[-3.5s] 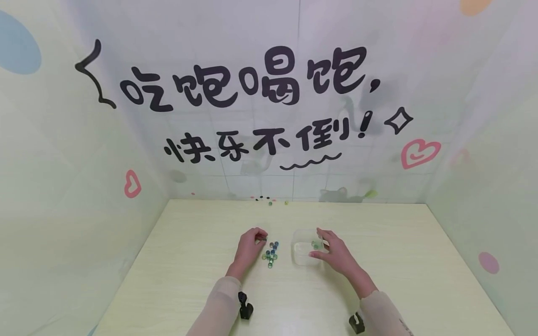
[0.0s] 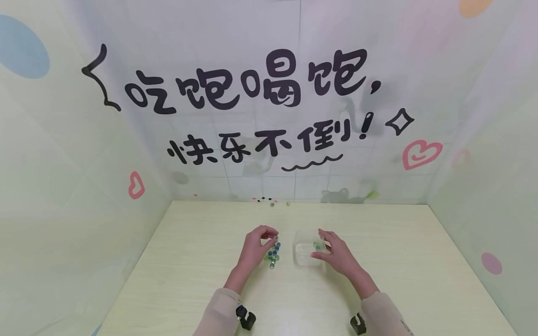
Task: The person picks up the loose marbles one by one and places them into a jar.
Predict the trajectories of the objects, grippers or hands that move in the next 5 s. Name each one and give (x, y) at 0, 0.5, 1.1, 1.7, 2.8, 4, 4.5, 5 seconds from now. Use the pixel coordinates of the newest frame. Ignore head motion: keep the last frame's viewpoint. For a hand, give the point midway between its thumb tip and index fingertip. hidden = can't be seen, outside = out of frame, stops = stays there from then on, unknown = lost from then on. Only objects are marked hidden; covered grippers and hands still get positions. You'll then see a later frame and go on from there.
dark blue glass marble: (277, 237) (284, 238) (291, 239) (297, 241) (299, 248) (317, 250) stops
left hand: (270, 236) (277, 237) (285, 238) (291, 240) (292, 242) (283, 241) (278, 242) (270, 242)

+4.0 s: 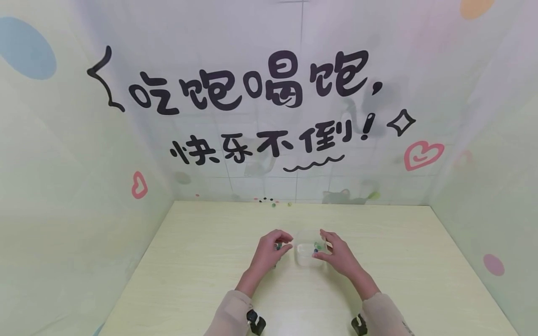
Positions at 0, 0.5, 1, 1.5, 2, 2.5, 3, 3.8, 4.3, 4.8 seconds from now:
left hand: (285, 241) (279, 242) (272, 242) (267, 245) (264, 247) (262, 251) (261, 253) stops

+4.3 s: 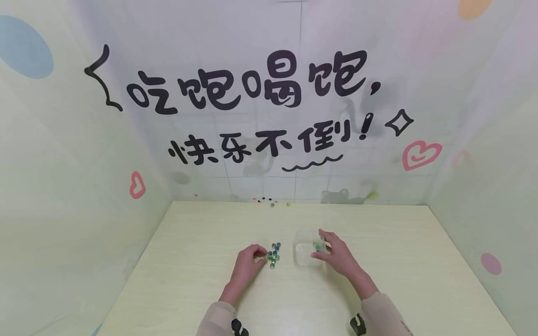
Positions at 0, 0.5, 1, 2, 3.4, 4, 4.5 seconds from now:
pale green glass marble: (266, 257) (266, 257) (266, 257) (268, 254) (272, 250) (275, 249) (281, 247)
left hand: (260, 257) (260, 256) (260, 256) (261, 253) (265, 249) (269, 247) (274, 246)

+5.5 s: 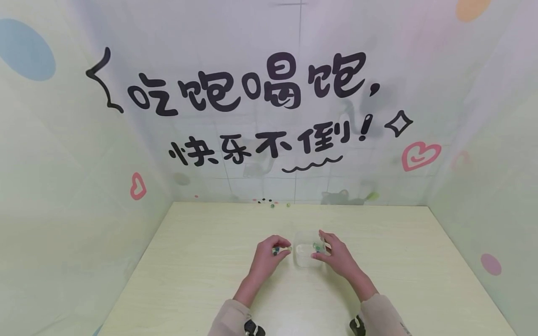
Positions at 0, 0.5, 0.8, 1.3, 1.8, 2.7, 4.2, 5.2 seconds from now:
pale green glass marble: (290, 248) (295, 248) (298, 247) (301, 247) (308, 246) stops
left hand: (283, 247) (288, 247) (291, 246) (294, 246) (296, 247) (282, 244) (271, 244) (267, 247)

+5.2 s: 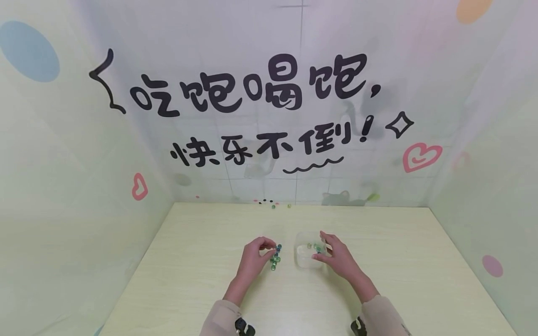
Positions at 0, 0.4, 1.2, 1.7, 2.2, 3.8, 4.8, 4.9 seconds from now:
left hand: (268, 248) (268, 251) (267, 259) (268, 263) (268, 266) (268, 267) (271, 263) (272, 263)

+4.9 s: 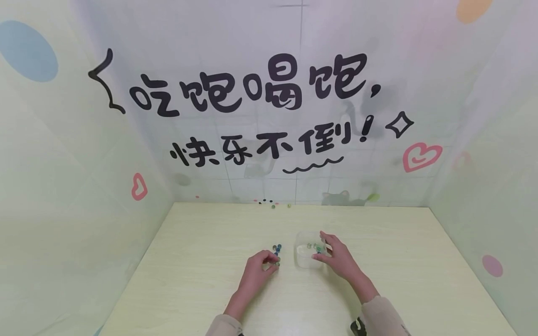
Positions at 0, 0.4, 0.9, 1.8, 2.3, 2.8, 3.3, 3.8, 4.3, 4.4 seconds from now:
green glass marble: (278, 263) (279, 262) (282, 257) (287, 253) (290, 252) (293, 250) (296, 249) (300, 248) (305, 246) (305, 246)
left hand: (271, 263) (273, 261) (276, 257) (281, 253) (283, 250) (286, 248) (290, 247) (293, 247) (298, 246) (299, 245)

